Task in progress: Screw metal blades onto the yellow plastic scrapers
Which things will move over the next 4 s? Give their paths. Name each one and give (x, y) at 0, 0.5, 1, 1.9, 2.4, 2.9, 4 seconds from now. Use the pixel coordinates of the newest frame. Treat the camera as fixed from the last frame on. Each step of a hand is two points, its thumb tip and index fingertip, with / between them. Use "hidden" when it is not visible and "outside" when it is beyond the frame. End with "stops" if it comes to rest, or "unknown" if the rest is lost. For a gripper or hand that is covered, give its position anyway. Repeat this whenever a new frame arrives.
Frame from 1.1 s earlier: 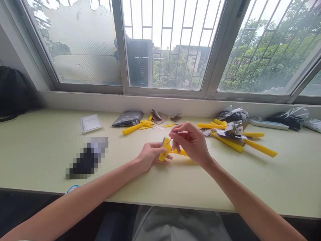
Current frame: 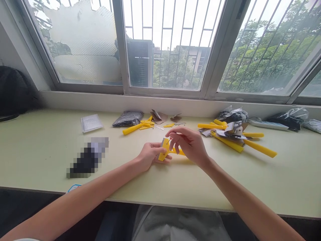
yellow plastic scraper with metal blade: (167, 149) (168, 150) (167, 149) (169, 150) (168, 149) (164, 141) (170, 149)
small metal hex key: (170, 139) (174, 138) (170, 139) (174, 138) (173, 139) (168, 135) (159, 122)
left hand: (171, 150)/(170, 150) (171, 152)/(171, 150) (170, 151)/(170, 149) (172, 152)/(173, 150) (171, 151)/(172, 148) (168, 145)/(166, 140) (160, 155)/(163, 154)
right hand: (173, 135)/(169, 137) (172, 134)/(183, 138) (177, 134)/(171, 134) (167, 134)/(181, 139) (174, 135)/(170, 134) (175, 135)/(169, 130) (158, 115)/(159, 118)

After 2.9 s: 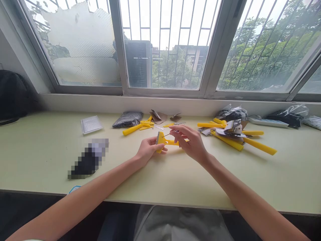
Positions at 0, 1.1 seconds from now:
yellow plastic scraper with metal blade: (164, 141) (169, 149)
small metal hex key: (168, 135) (158, 123)
left hand: (168, 145)/(166, 140) (160, 155)/(163, 154)
right hand: (174, 135)/(168, 130) (158, 115)/(158, 118)

